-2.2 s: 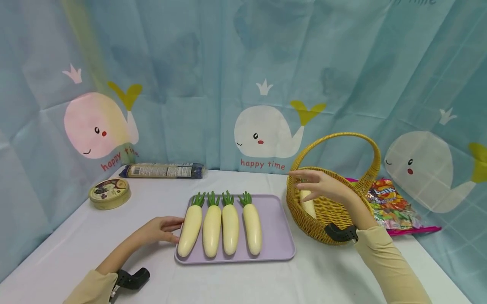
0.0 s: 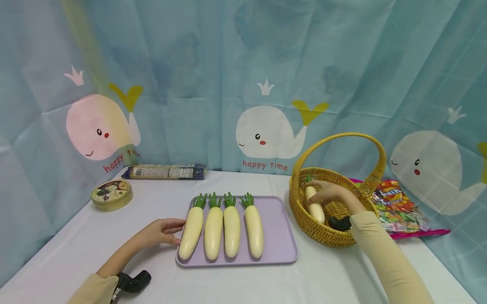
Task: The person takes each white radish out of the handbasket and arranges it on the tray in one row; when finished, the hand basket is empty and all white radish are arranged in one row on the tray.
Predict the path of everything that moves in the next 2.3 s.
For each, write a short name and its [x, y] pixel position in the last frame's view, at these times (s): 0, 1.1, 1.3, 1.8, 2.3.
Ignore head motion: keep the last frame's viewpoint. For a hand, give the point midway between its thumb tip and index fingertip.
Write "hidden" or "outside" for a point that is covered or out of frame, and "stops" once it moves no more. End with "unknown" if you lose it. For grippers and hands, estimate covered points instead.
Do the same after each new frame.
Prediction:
white radish with green top: [314, 204] [322, 209] [323, 221] [307, 240] [283, 234]
right hand: [303, 195] [312, 193] [311, 203] [295, 221] [271, 219]

